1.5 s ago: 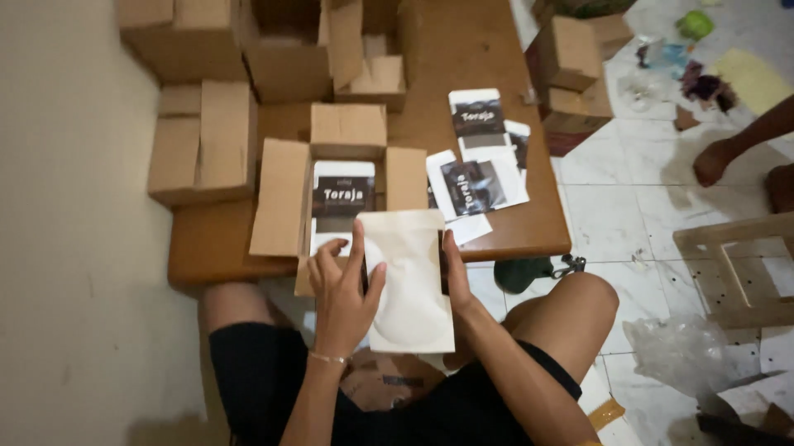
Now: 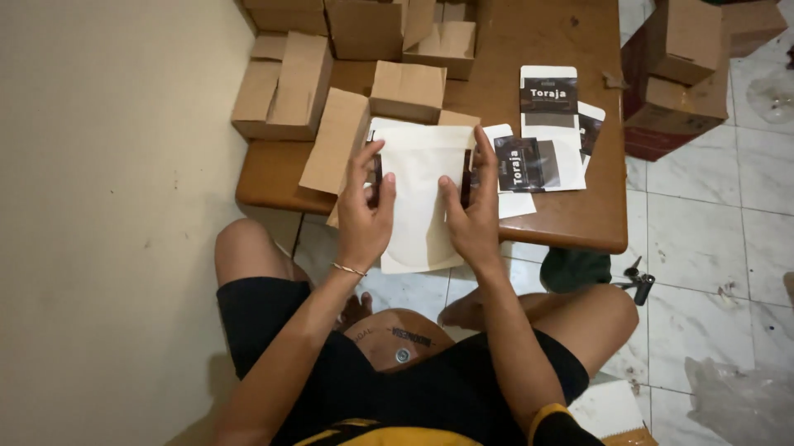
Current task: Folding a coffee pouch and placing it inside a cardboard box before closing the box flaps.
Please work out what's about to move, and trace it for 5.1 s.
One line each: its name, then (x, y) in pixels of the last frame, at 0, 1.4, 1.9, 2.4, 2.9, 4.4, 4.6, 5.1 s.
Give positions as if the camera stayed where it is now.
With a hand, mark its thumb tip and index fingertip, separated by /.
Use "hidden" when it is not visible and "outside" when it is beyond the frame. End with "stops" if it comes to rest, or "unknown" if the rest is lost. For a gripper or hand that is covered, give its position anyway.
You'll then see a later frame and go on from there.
white Toraja coffee pouch: (424, 198) (455, 167) (436, 142) (421, 132) (410, 144) (412, 142) (413, 146) (417, 150)
left hand: (387, 175)/(379, 140) (411, 179)/(420, 107) (414, 147)/(413, 80) (401, 128)/(408, 75) (389, 141)/(397, 101) (398, 147)/(396, 107) (400, 149)/(410, 110) (406, 144)/(409, 105)
right hand: (446, 181)/(481, 127) (483, 157)/(519, 112) (459, 159)/(502, 102) (450, 156)/(478, 104) (434, 150)/(445, 105) (423, 136)/(446, 102) (421, 141)/(435, 111) (428, 145)/(441, 113)

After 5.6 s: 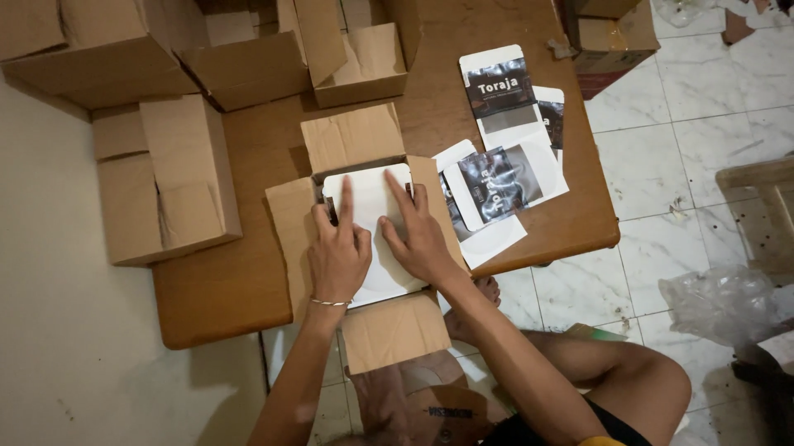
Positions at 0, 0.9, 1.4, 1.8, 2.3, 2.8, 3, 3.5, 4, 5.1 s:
white Toraja coffee pouch: (375, 233) (378, 235) (374, 231) (377, 231) (377, 236) (375, 241) (377, 241) (374, 241) (372, 242) (366, 259)
left hand: (356, 229)/(349, 178) (362, 230)/(349, 179) (358, 225)/(342, 176) (362, 226)/(342, 177) (361, 231)/(352, 183) (359, 237)/(363, 192) (358, 237)/(361, 191) (358, 235)/(360, 190) (355, 229)/(325, 186) (356, 243)/(335, 233)
right hand: (385, 221)/(386, 174) (385, 222)/(396, 176) (379, 217)/(399, 162) (382, 219)/(406, 161) (382, 226)/(381, 181) (381, 230)/(375, 187) (380, 232)/(380, 183) (376, 236)/(368, 191) (379, 232)/(396, 175) (397, 221)/(399, 225)

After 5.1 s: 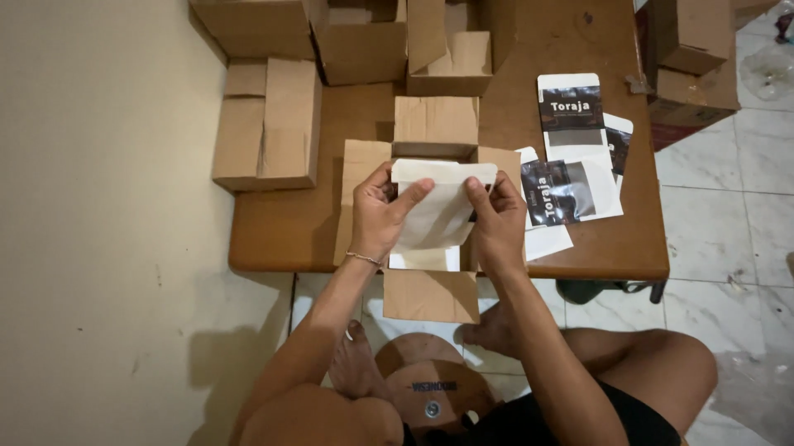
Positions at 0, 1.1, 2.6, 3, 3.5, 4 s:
white Toraja coffee pouch: (438, 204) (539, 255) (498, 232) (453, 225) (449, 217) (454, 216)
left hand: (437, 183)/(421, 173) (517, 231)/(530, 220) (494, 212)/(484, 239) (425, 195)/(433, 214) (436, 189)/(439, 203) (446, 194)/(447, 203)
right hand: (471, 181)/(470, 187) (525, 253)/(614, 207) (550, 196)/(526, 208) (505, 172)/(488, 201) (494, 165)/(480, 185) (475, 167)/(473, 184)

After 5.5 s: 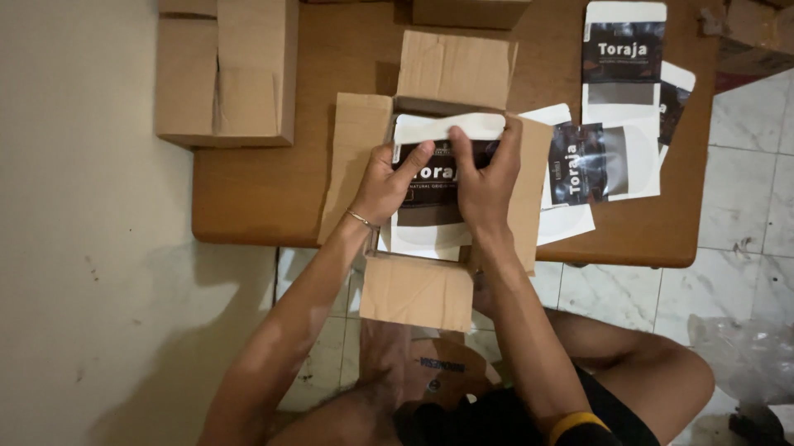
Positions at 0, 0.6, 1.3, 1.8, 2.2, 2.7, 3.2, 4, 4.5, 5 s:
left hand: (430, 147)/(435, 168) (410, 136)/(439, 124) (407, 136)/(444, 134) (415, 136)/(454, 137) (416, 138)/(456, 138) (415, 133)/(456, 142) (417, 136)/(452, 156) (416, 136)/(458, 136) (407, 135)/(420, 130) (407, 130)/(424, 117)
right hand: (448, 129)/(480, 120) (436, 133)/(496, 112) (474, 123)/(497, 118) (443, 130)/(489, 106) (430, 136)/(473, 110) (425, 138)/(470, 114) (419, 142)/(468, 115) (464, 128)/(469, 118) stops

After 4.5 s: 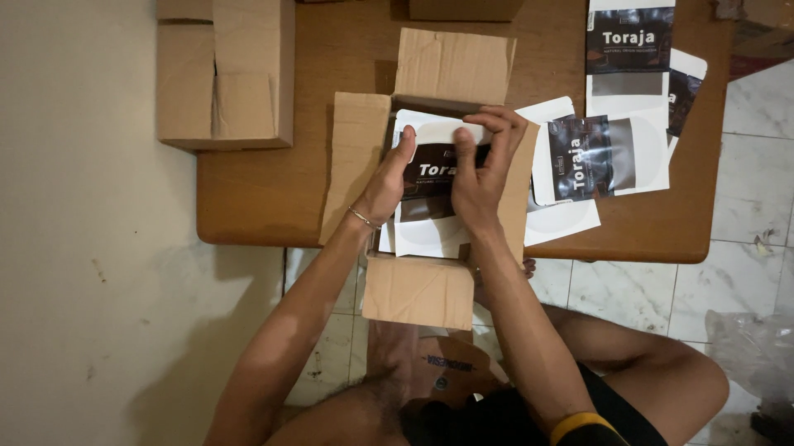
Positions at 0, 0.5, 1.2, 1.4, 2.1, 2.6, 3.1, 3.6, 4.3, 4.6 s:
left hand: (407, 136)/(422, 129) (406, 131)/(425, 116) (405, 134)/(418, 108) (408, 131)/(418, 107) (395, 130)/(399, 110) (390, 130)/(398, 110) (388, 124)/(399, 104) (395, 124)/(404, 103) (404, 127)/(428, 159) (431, 136)/(431, 161)
right hand: (460, 128)/(466, 121) (457, 130)/(463, 117) (477, 126)/(465, 110) (445, 131)/(468, 112) (483, 123)/(498, 98) (484, 122)/(492, 99) (479, 125)/(498, 97) (476, 124)/(496, 98) (491, 124)/(498, 97) (483, 132)/(493, 100)

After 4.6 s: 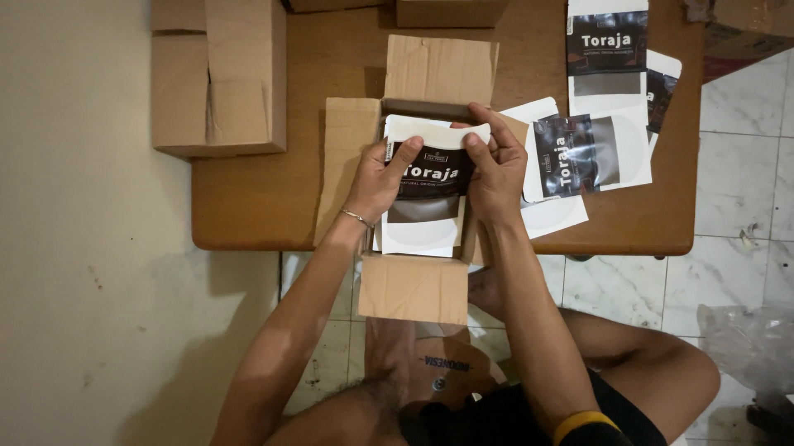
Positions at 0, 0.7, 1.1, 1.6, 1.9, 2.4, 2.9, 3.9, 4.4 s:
left hand: (419, 141)/(420, 165) (406, 131)/(407, 167) (427, 139)/(416, 171) (435, 142)/(416, 166) (437, 145)/(421, 160) (418, 134)/(418, 154) (414, 130)/(420, 143) (414, 127)/(414, 128) (423, 127)/(413, 126)
right hand: (469, 135)/(478, 106) (455, 154)/(470, 109) (432, 189)/(438, 158) (437, 169)/(441, 164) (439, 169)/(444, 167) (437, 168)/(437, 165) (436, 165)/(433, 168) (436, 166)/(430, 177) (434, 161)/(423, 168)

